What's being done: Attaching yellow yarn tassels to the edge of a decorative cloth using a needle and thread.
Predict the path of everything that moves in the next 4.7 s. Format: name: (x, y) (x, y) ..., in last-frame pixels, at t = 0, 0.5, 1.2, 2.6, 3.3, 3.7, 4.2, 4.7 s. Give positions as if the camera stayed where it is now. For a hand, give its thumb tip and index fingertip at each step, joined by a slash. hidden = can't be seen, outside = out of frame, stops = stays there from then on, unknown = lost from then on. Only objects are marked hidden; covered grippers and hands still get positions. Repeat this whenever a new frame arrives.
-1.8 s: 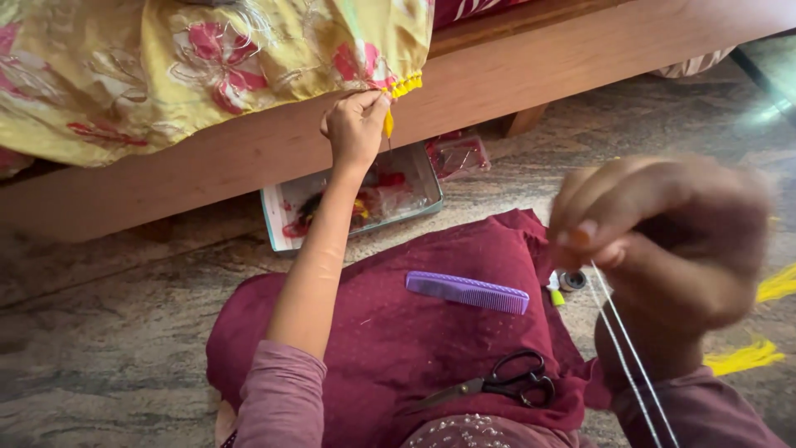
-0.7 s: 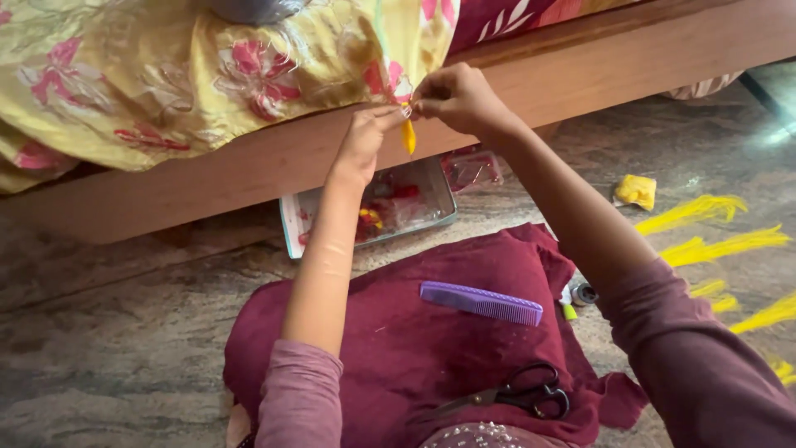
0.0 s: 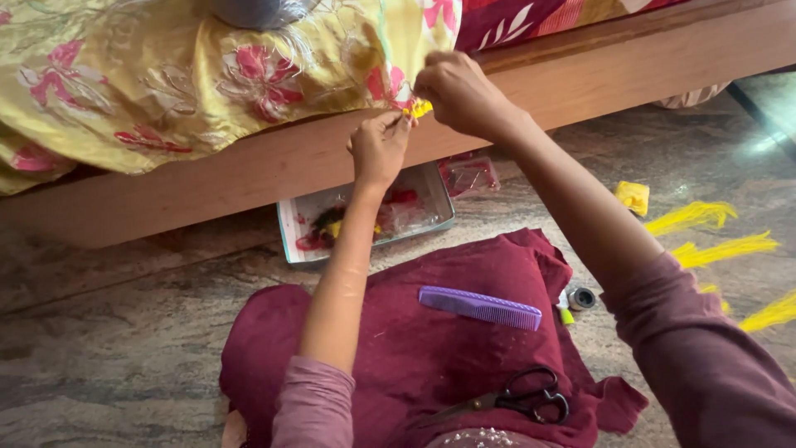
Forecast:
white thread: (405, 105) (401, 110) (395, 118) (394, 111) hidden hidden (395, 111) (396, 101)
left hand: (408, 117)/(414, 120) (395, 123)/(395, 123) (393, 127)/(393, 124) (393, 127)/(397, 128) (392, 125)/(394, 125) (395, 123)/(392, 122) (392, 122)/(397, 119) (399, 114)/(396, 116)
right hand: (421, 94)/(420, 94) (372, 94)/(377, 94) (410, 126)/(404, 122) (422, 128)/(415, 122) (357, 96)/(359, 101) (380, 106)/(375, 93) (412, 127)/(406, 119) (421, 108)/(411, 104)

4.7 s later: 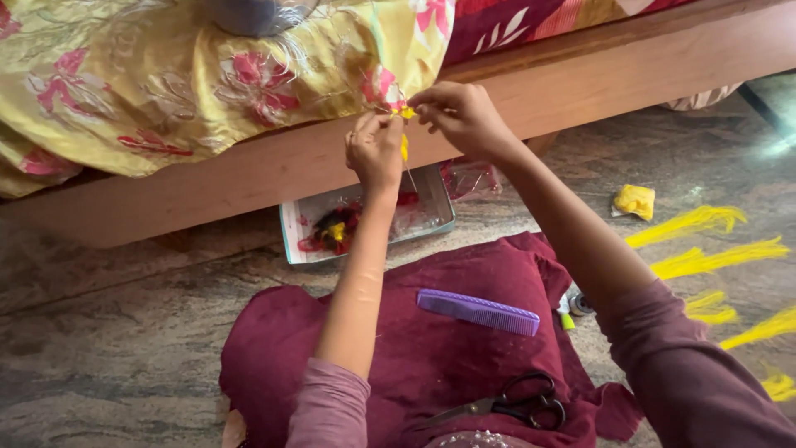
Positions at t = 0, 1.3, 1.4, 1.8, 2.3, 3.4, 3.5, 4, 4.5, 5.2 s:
needle with yellow yarn loop: (404, 147) (417, 140) (415, 141) (423, 141) (421, 139) (418, 143) (419, 142) (417, 142) (420, 138) (409, 138)
white thread: (398, 106) hidden hidden hidden hidden hidden hidden hidden (423, 100) (403, 88)
left hand: (401, 119)/(397, 121) (415, 112)/(418, 104) (408, 111)/(412, 109) (412, 110)/(410, 106) (410, 110)/(403, 110) (403, 112)/(406, 116) (403, 111)/(406, 114) (401, 108)/(396, 112) (417, 100)/(415, 95) (399, 100)/(393, 102)
right hand: (422, 113)/(412, 109) (415, 108)/(414, 111) (424, 106)/(421, 113) (422, 118)/(426, 117) (422, 113)/(418, 103) (419, 118)/(418, 117) (422, 116)/(422, 119) (426, 117)/(429, 115) (430, 95)/(429, 92) (423, 99)/(421, 96)

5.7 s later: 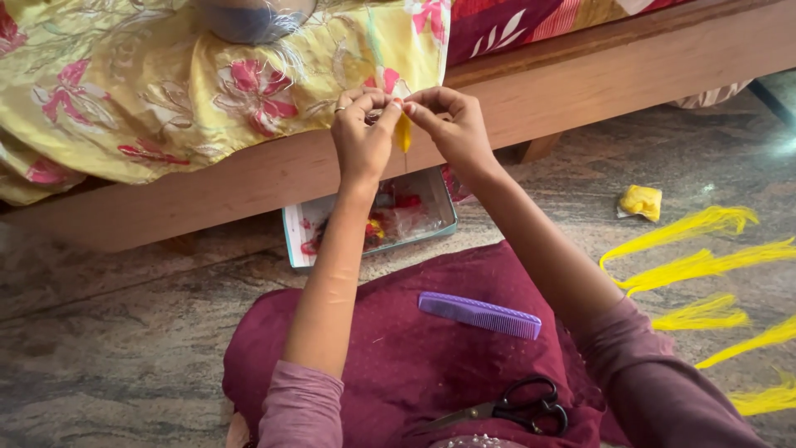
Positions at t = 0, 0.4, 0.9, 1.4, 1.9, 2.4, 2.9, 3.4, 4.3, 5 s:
yellow floral cloth: (246, 90) (246, 90) (246, 90) (246, 90) (246, 90) (246, 90) (246, 90) (246, 90) (246, 90) (268, 63)
black-handled scissors: (494, 409) (494, 409) (494, 409) (494, 409) (494, 409) (494, 409) (494, 409) (494, 409) (494, 409) (538, 314)
needle with yellow yarn loop: (404, 134) (418, 126) (420, 139) (412, 139) (408, 136) (410, 135) (414, 130) (426, 134) (408, 126) (398, 117)
left hand: (395, 102)/(392, 105) (389, 105)/(385, 111) (422, 107)/(416, 106) (404, 96)/(399, 99) (398, 99)/(392, 102) (397, 98)/(394, 100) (399, 101)/(395, 102) (402, 85)/(416, 114) (419, 129)/(393, 122) (382, 104)/(382, 107)
right hand: (409, 108)/(407, 105) (431, 103)/(430, 107) (434, 105)/(435, 107) (419, 95)/(420, 84) (405, 99)/(405, 91) (412, 112)/(412, 106) (430, 106)/(430, 105) (439, 95)/(436, 97) (511, 355)/(500, 351) (547, 349)/(553, 336)

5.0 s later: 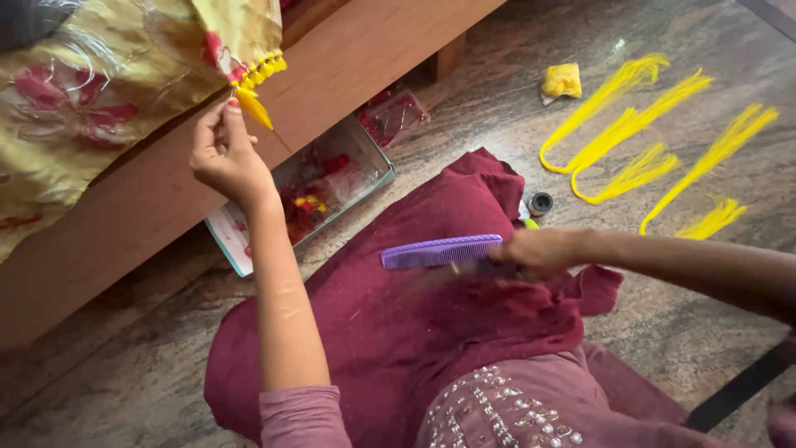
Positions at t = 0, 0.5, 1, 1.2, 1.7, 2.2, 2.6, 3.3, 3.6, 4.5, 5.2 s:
yellow floral cloth: (75, 100) (78, 97) (79, 104) (79, 102) (79, 98) (77, 117) (78, 123) (65, 117) (64, 116) (68, 112) (63, 108)
black-handled scissors: (466, 268) (368, 161) (350, 150) (351, 149) (381, 145) (406, 121) (415, 86) (389, 74) (374, 76) (375, 76) (465, 217)
needle with yellow yarn loop: (256, 109) (266, 116) (276, 123) (280, 109) (289, 76) (292, 114) (303, 121) (299, 139) (298, 140) (299, 138) (295, 150)
left hand: (229, 102)/(233, 104) (223, 102)/(228, 102) (231, 104)/(235, 104) (231, 103)/(237, 103) (258, 105)/(249, 100) (265, 94)/(268, 87) (283, 96)/(297, 94) (283, 114)/(300, 111) (282, 116)/(299, 113) (283, 116)/(299, 114) (283, 132)/(296, 128)
right hand: (502, 287)/(506, 270) (415, 189)/(427, 196) (389, 177)/(409, 184) (389, 179)/(405, 184) (415, 177)/(428, 182) (448, 162)/(462, 161) (467, 134)/(493, 100) (450, 112)/(469, 71) (429, 112)/(444, 73) (441, 97)/(451, 68) (486, 250)/(493, 227)

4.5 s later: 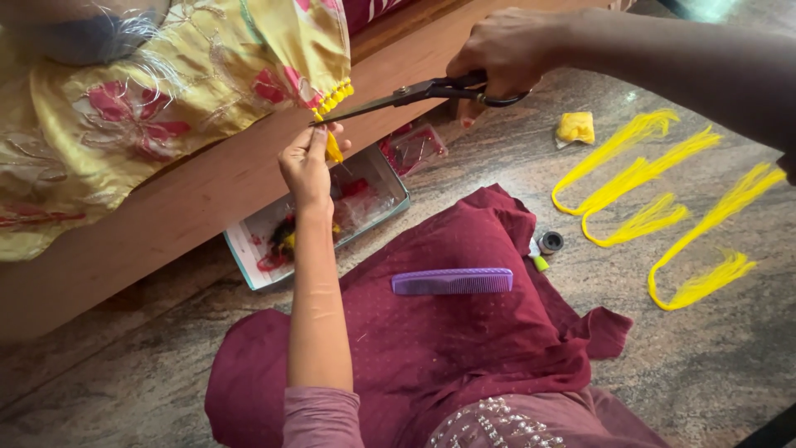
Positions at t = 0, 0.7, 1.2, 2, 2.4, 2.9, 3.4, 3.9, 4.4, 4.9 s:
yellow floral cloth: (129, 107) (125, 102) (125, 102) (125, 102) (125, 102) (131, 90) (137, 88) (139, 88) (135, 97) (129, 98)
black-handled scissors: (417, 92) (488, 230) (486, 346) stops
needle with yellow yarn loop: (333, 147) (327, 158) (345, 165) (441, 211) (441, 211) (441, 205) (443, 205) (458, 224) stops
left hand: (320, 125)/(335, 124) (316, 141)/(328, 138) (331, 150)/(344, 146) (320, 199)/(317, 197) (313, 105)/(308, 96) (298, 83)/(311, 77) (320, 80)/(320, 79) (324, 82)/(325, 90) (321, 87)/(323, 84) (312, 86)/(317, 76)
right hand: (471, 116)/(482, 91) (505, 265)/(511, 244) (394, 254)/(398, 230) (455, 220)/(465, 223) (454, 217)/(465, 220) (452, 211)/(464, 215) (457, 212)/(468, 215) (424, 191)/(428, 196) (348, 67)/(335, 71) (345, 85)/(337, 87)

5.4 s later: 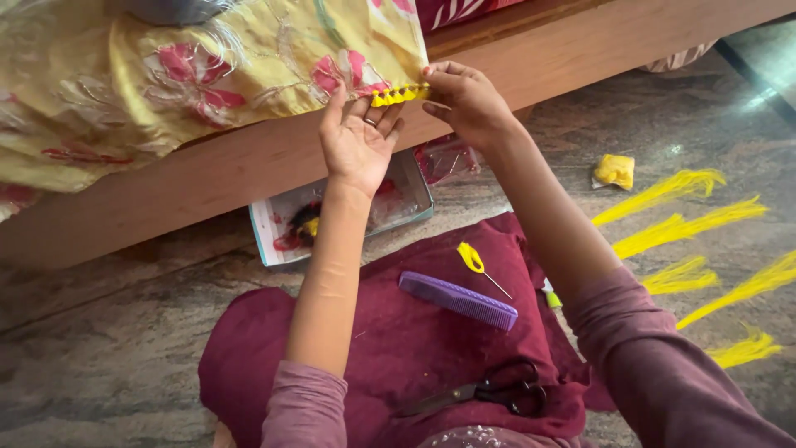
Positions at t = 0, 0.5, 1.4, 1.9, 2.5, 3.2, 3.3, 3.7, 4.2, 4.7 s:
black-handled scissors: (475, 391) (475, 391) (475, 391) (475, 391) (475, 391) (475, 391) (475, 391) (475, 391) (475, 391) (472, 409)
needle with yellow yarn loop: (473, 259) (473, 259) (473, 259) (473, 259) (473, 259) (473, 259) (473, 259) (473, 259) (473, 252) (455, 257)
left hand: (338, 88)/(381, 81) (375, 94)/(391, 88) (351, 84)/(386, 83) (352, 83)/(390, 80) (418, 105)/(427, 108) (313, 105)/(373, 71) (310, 108)/(371, 72) (341, 143)/(385, 121) (427, 340)/(439, 330) (488, 403)/(482, 396)
right hand: (431, 71)/(426, 70) (438, 65)/(436, 67) (436, 71)/(438, 71) (435, 75)/(432, 72) (443, 79)/(451, 68) (456, 93)/(461, 85) (459, 129)/(462, 125) (497, 254)/(502, 253) (502, 274)/(484, 266) (499, 282)/(482, 275)

